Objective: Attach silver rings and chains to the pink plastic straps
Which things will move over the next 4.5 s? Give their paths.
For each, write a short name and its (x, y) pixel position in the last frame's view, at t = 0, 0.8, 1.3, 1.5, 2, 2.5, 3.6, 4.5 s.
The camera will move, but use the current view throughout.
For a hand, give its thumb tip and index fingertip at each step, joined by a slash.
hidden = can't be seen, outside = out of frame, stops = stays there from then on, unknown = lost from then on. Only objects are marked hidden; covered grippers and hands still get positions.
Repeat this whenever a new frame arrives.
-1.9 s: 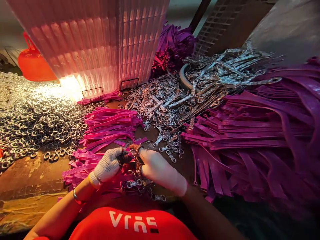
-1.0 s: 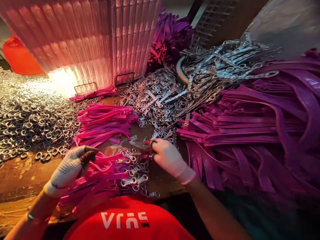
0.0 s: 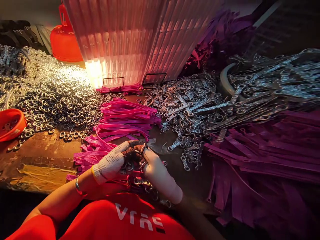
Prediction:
pink plastic strap: hidden hidden hidden (123, 123) (121, 133) (124, 164) (125, 171) hidden
handful of silver rings: (127, 164) (125, 152) (124, 146) (124, 144) hidden hidden hidden (119, 159)
short silver chain link: (143, 151) (138, 155) (144, 131) (135, 118) (135, 147) (136, 143) (137, 160) hidden
left hand: (140, 151)/(142, 144) (136, 144)/(133, 152) (143, 136)/(139, 140) (134, 129)/(135, 137) (113, 122)/(113, 122) (127, 135)/(124, 144) (130, 161)/(129, 168) (130, 152)/(135, 148)
right hand: (139, 159)/(128, 150) (138, 160)/(137, 161) (146, 133)/(140, 129) (137, 123)/(134, 121) (139, 147)/(135, 145) (143, 147)/(135, 147) (141, 169)/(140, 168) (178, 160)/(173, 159)

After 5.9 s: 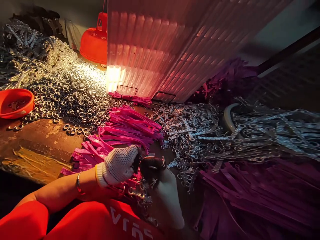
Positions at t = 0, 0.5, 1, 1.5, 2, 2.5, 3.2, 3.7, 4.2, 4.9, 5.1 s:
pink plastic strap: hidden hidden hidden hidden (145, 141) (131, 133) (142, 142) (125, 142) (121, 165) hidden hidden
handful of silver rings: hidden (118, 162) hidden hidden hidden hidden hidden hidden hidden (124, 164) (126, 169)
short silver chain link: (156, 169) (156, 160) (148, 170) (134, 170) (159, 155) (154, 160) (145, 157) (138, 162) (143, 169) hidden hidden
short silver chain link: hidden hidden hidden hidden hidden hidden hidden hidden hidden (171, 143) (167, 156)
left hand: (135, 165)/(141, 157) (124, 149)/(128, 152) (137, 162)/(134, 170) (128, 168)/(125, 171) (141, 144)/(146, 144) (156, 146)/(153, 145) (145, 154)/(140, 156) (128, 164)/(126, 168) (119, 156)/(121, 153) (137, 156)/(135, 159) (139, 156)/(133, 164)
right hand: (143, 166)/(139, 163) (147, 161)/(150, 155) (142, 171)/(136, 159) (138, 175)/(139, 176) (157, 157)/(151, 156) (153, 162)/(147, 155) (150, 163)/(144, 159) (142, 176)/(136, 172) (143, 179)/(144, 178) (170, 151)/(165, 148) (160, 155)/(155, 149)

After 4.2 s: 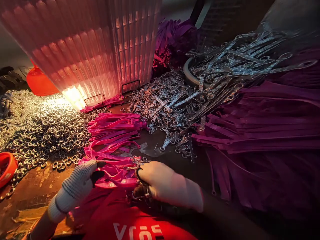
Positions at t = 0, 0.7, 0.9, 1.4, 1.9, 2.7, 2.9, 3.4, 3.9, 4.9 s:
pink plastic strap: hidden hidden hidden hidden (108, 149) (90, 150) (111, 183) (122, 184) (124, 156) (116, 179)
short silver chain link: hidden (155, 129) (151, 146) (133, 184) (130, 169) (131, 179) (146, 168) (135, 167) (136, 165) (145, 172)
left hand: (105, 173)/(108, 169) (120, 165)/(121, 167) (121, 164)/(121, 173) (127, 177)/(122, 191) (97, 144)/(101, 142) (69, 145)/(67, 139) (114, 156)/(116, 158) (131, 165)/(125, 177) (128, 178)/(129, 176) (93, 172)/(97, 163)
right hand: (141, 181)/(143, 179) (158, 136)/(154, 135) (145, 148)/(139, 145) (138, 195)/(137, 193) (133, 168)/(125, 166) (134, 183)/(126, 178) (143, 171)/(132, 168) (146, 171)/(141, 175) (146, 170)/(140, 174) (148, 177)/(149, 175)

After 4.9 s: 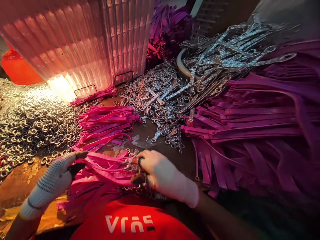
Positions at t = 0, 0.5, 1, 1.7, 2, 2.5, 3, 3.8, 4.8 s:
pink plastic strap: hidden hidden hidden (98, 145) (104, 141) (113, 173) (115, 178) (104, 167) hidden
handful of silver rings: hidden (107, 171) (110, 180) hidden hidden hidden hidden hidden hidden
short silver chain link: hidden (167, 126) (132, 156) (148, 157) (148, 155) (126, 161) (127, 164) (135, 161) hidden
left hand: (83, 167)/(88, 157) (113, 152)/(121, 152) (120, 162)/(117, 171) (129, 146)/(129, 145) (128, 141)/(130, 141) (123, 155)/(119, 163) (119, 169)/(122, 173) (84, 168)/(87, 161) (121, 167)/(120, 159)
right hand: (138, 168)/(140, 166) (166, 130)/(166, 130) (125, 162)/(120, 158) (142, 154)/(137, 154) (143, 153)/(135, 148) (132, 164)/(129, 164) (132, 170)/(125, 165) unknown

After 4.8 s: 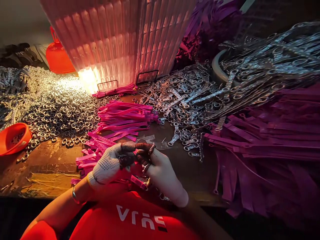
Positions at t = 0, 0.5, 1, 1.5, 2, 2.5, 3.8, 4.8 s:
pink plastic strap: hidden hidden (114, 137) (119, 151) (134, 181) (137, 182) (117, 153) hidden
short silver chain link: (149, 157) (136, 159) (130, 136) (135, 172) (136, 162) (137, 154) (144, 154) hidden
left hand: (137, 155)/(136, 150) (129, 153)/(132, 150) unknown
right hand: (139, 157)/(131, 148) (137, 165)/(137, 167) (132, 138)/(130, 138) (136, 175)/(138, 179) unknown

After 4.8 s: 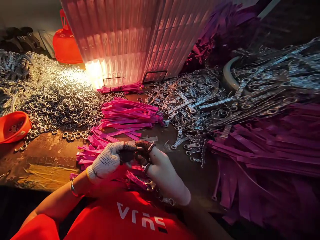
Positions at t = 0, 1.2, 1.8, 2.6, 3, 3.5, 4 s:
pink plastic strap: hidden hidden (116, 126) (129, 170) (130, 174) (130, 172) (126, 157)
short silver chain link: (149, 153) (146, 150) (133, 131) (130, 144) (136, 152) (136, 155) (152, 163)
left hand: (136, 154)/(139, 152) (141, 141)/(143, 139) (126, 134)/(127, 139) (124, 139)/(119, 151) (130, 158)/(133, 160) (134, 162)/(134, 167) (104, 155)/(107, 144)
right hand: (138, 156)/(133, 145) (145, 154)/(140, 154) (133, 133)/(133, 135) (138, 151)/(133, 152) (144, 158)/(138, 156) (141, 165)/(139, 165) (157, 166)/(156, 163)

